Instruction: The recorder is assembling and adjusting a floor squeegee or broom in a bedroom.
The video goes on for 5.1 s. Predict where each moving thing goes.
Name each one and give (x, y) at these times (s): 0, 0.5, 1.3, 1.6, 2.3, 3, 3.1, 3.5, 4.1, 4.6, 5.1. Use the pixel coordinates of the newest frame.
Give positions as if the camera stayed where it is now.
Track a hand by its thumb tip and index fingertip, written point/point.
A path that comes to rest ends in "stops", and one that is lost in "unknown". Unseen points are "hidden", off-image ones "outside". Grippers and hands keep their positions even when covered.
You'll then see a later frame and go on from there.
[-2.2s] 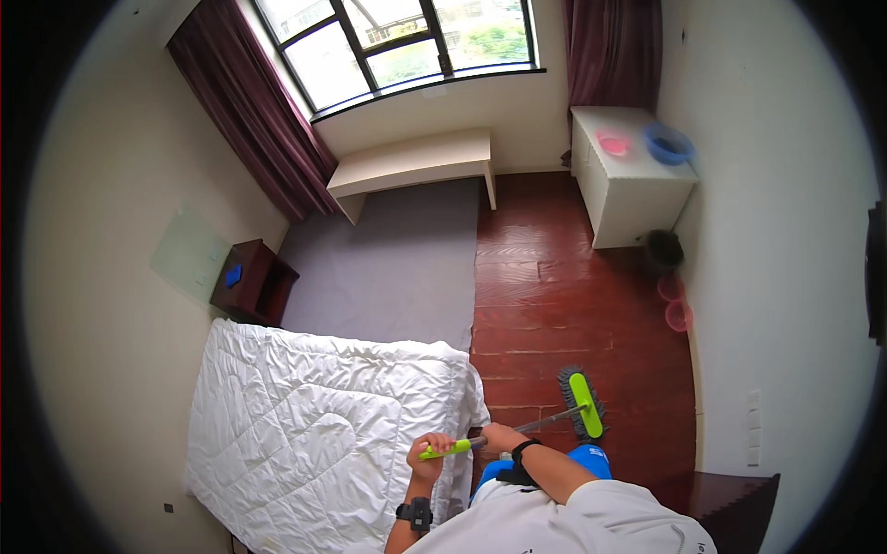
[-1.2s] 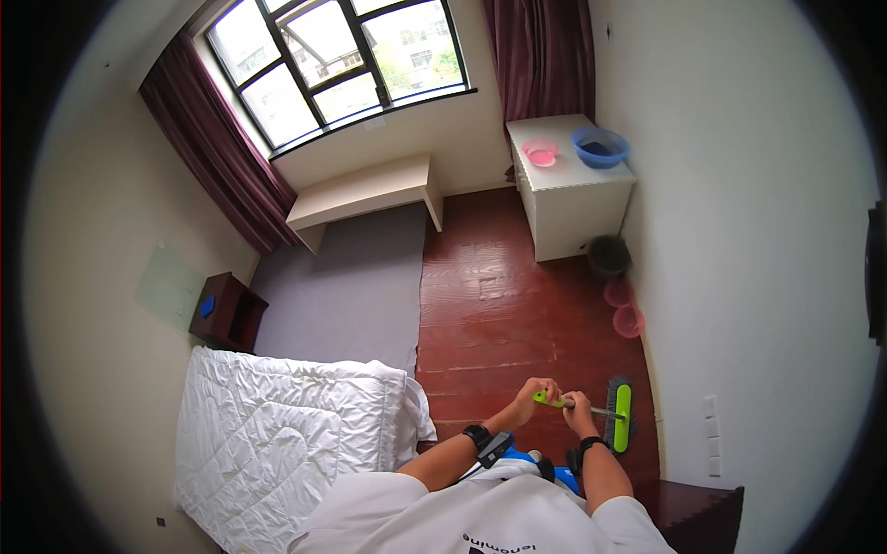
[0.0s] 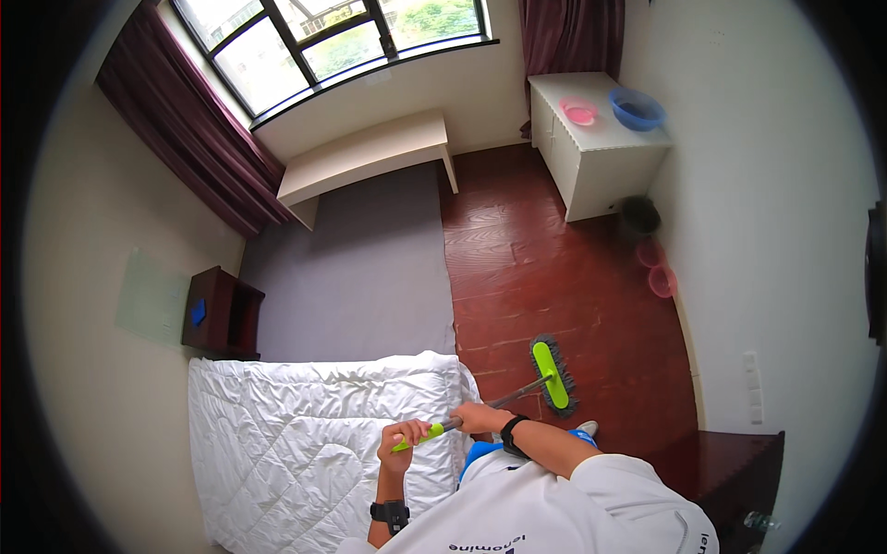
green flat mop with metal handle: (549, 375) (592, 384) (714, 418) (713, 414) (638, 379) (497, 345) (512, 342) (595, 332) (655, 340) (546, 337) (518, 338)
left hand: (401, 439)/(413, 447) (450, 422)/(458, 429) (663, 401)/(658, 414) (655, 394)/(651, 407) (564, 365)/(562, 381) (409, 403)/(418, 414) (422, 394)/(429, 406) (526, 353)/(525, 365) (613, 347)/(606, 358) (451, 405)/(456, 421) (436, 414)/(441, 423)
right hand: (460, 428)/(459, 425) (501, 419)/(497, 415) (652, 413)/(652, 408) (644, 408)/(645, 404) (565, 387)/(564, 385) (451, 399)/(446, 398) (463, 394)/(458, 392) (541, 361)/(538, 361) (611, 356)/(607, 352) (486, 398)/(478, 394) (474, 397)/(466, 394)

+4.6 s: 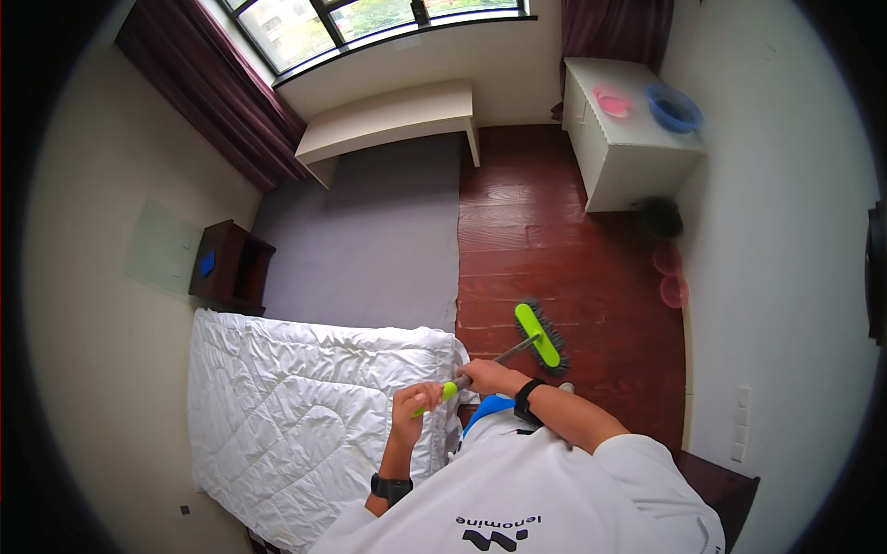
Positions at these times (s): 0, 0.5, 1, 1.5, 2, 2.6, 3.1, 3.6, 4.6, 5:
green flat mop with metal handle: (536, 337) (507, 333) (636, 353) (651, 360) (644, 357) (538, 316) (506, 318) (606, 322) (604, 298) (508, 237)
left hand: (424, 396)/(428, 411) (407, 404)/(413, 412) (568, 376)/(563, 380) (606, 394)/(601, 397) (591, 362)/(586, 369) (435, 371)/(440, 382) (424, 382)/(427, 389) (543, 345)/(539, 353) (547, 300)/(544, 314) (458, 337)/(467, 343)
right hand: (470, 386)/(463, 381) (457, 384)/(450, 379) (581, 367)/(581, 361) (605, 379)/(608, 373) (597, 361)/(597, 356) (471, 358)/(464, 352) (456, 362)/(448, 360) (548, 343)/(544, 338) (557, 317)/(545, 309) (497, 309)/(486, 307)

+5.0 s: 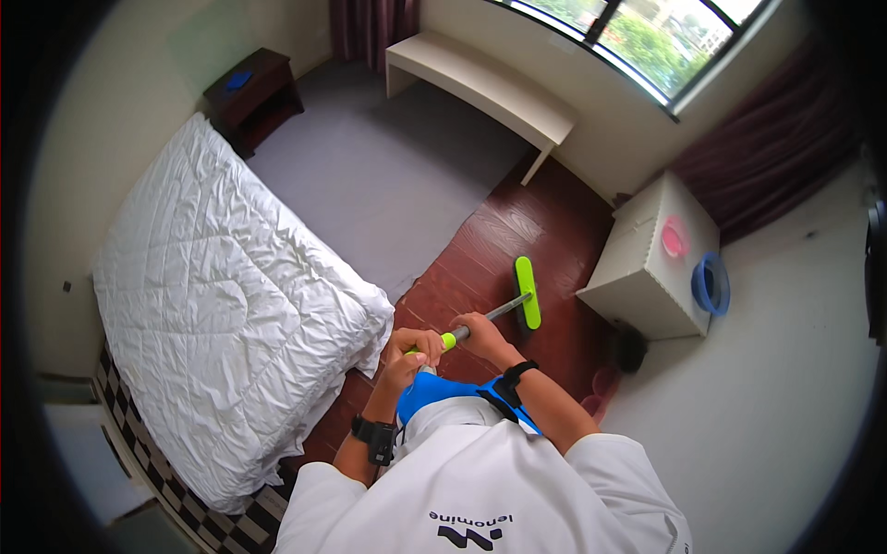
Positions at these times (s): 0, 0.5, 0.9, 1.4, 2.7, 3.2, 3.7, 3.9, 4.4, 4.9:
green flat mop with metal handle: (527, 295) (502, 270) (555, 220) (574, 217) (514, 329) (555, 332) (551, 402) (533, 391) (447, 347) (474, 402)
left hand: (423, 358)/(424, 365) (432, 367)/(439, 370) (569, 273)/(566, 279) (574, 249)/(575, 256) (503, 378)/(503, 378) (568, 371)/(561, 371) (577, 371)/(570, 379) (551, 377)/(546, 384) (463, 396)/(466, 386) (480, 467)/(472, 453)
right hand: (461, 336)/(453, 327) (469, 342)/(462, 340) (560, 271)/(555, 267) (568, 258)/(567, 254) (472, 376)/(470, 367) (507, 371)/(504, 365) (531, 363)/(533, 350) (509, 367)/(510, 355) (432, 370)/(433, 356) (446, 414)/(450, 404)

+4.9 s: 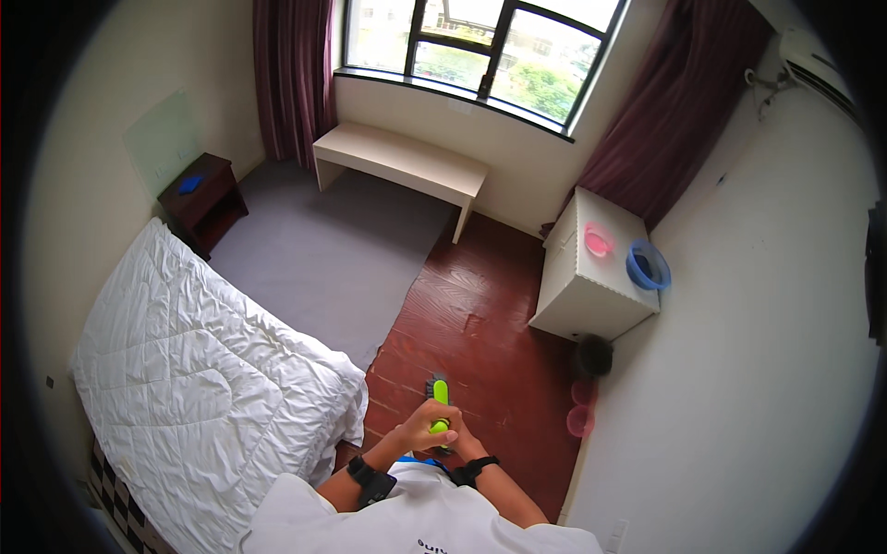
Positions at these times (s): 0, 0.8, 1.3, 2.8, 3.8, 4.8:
green flat mop with metal handle: (441, 400) (489, 484) (398, 463) (318, 432) (326, 442) (504, 550)
left hand: (456, 437)/(448, 433) (499, 534)/(488, 524) (435, 510)/(426, 505) (309, 452)/(310, 450) (307, 466)/(306, 464) outside
right hand: (425, 429)/(426, 421) (461, 495)/(466, 490) (402, 483)/(406, 476) (318, 441)/(322, 436) (316, 453)/(319, 447) (455, 537)/(460, 535)

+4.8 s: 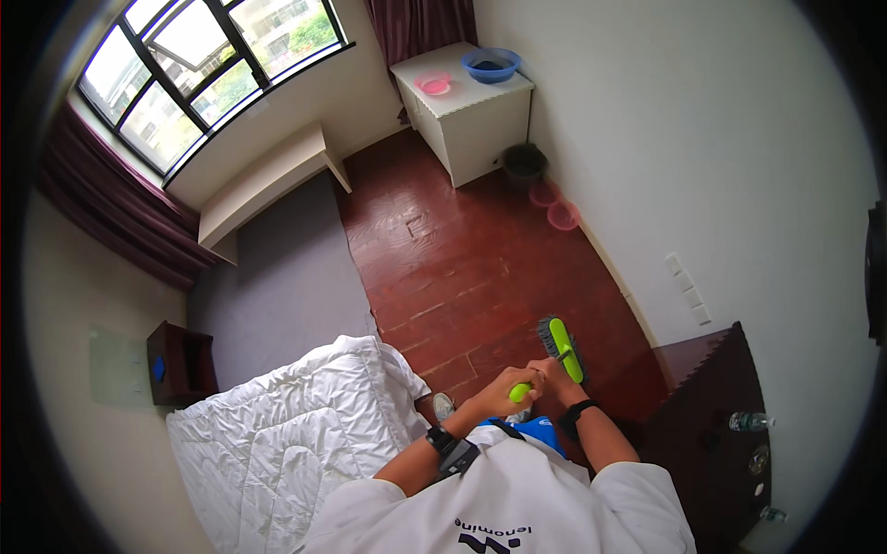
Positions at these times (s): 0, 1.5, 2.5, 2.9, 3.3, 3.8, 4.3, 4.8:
green flat mop with metal handle: (564, 352) (379, 335) (495, 288) (516, 272) (504, 279) (411, 294) (316, 278) (409, 227)
left hand: (539, 391)/(535, 392) (371, 359)/(369, 363) (488, 300)/(483, 304) (540, 284)/(532, 288) (528, 280)/(518, 282) (389, 258)/(388, 269) (310, 292)/(305, 301) (382, 243)/(372, 252)
right hand: (525, 379)/(527, 374) (383, 371)/(382, 363) (476, 320)/(477, 314) (506, 300)/(512, 296) (501, 302)/(506, 298) (402, 289)/(407, 286) (322, 323)/(321, 317) (387, 278)/(389, 275)

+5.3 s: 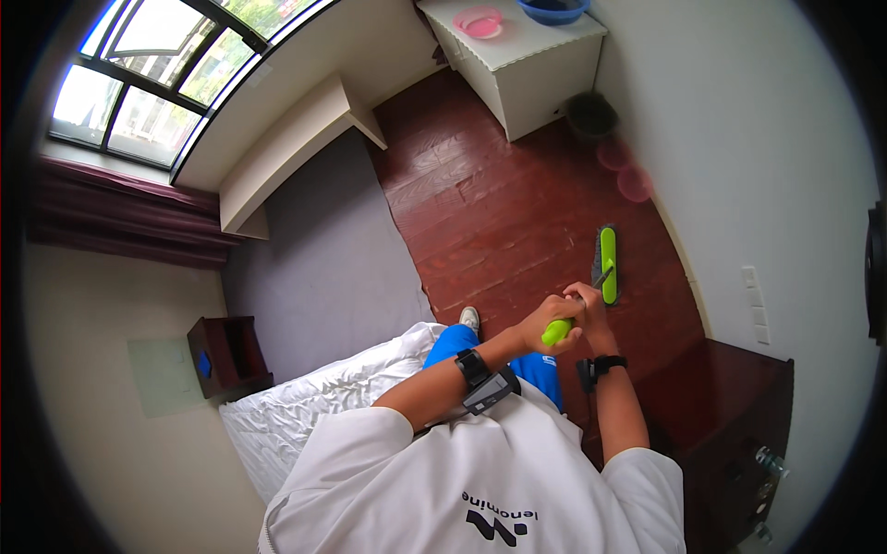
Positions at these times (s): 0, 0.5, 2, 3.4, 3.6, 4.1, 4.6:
green flat mop with metal handle: (607, 267) (460, 238) (425, 244) (464, 259) (396, 238) (441, 197) (492, 182)
left hand: (576, 332)/(572, 329) (423, 271)/(419, 276) (322, 233)/(322, 243) (318, 241)/(323, 250) (268, 249)/(273, 256) (301, 218)/(303, 223) (347, 174)/(350, 180)
right hand: (565, 297)/(568, 294) (435, 268)/(445, 268) (383, 260)/(385, 252) (384, 268)/(390, 264) (331, 265)/(338, 264) (352, 238)/(359, 236) (389, 205)/(395, 205)

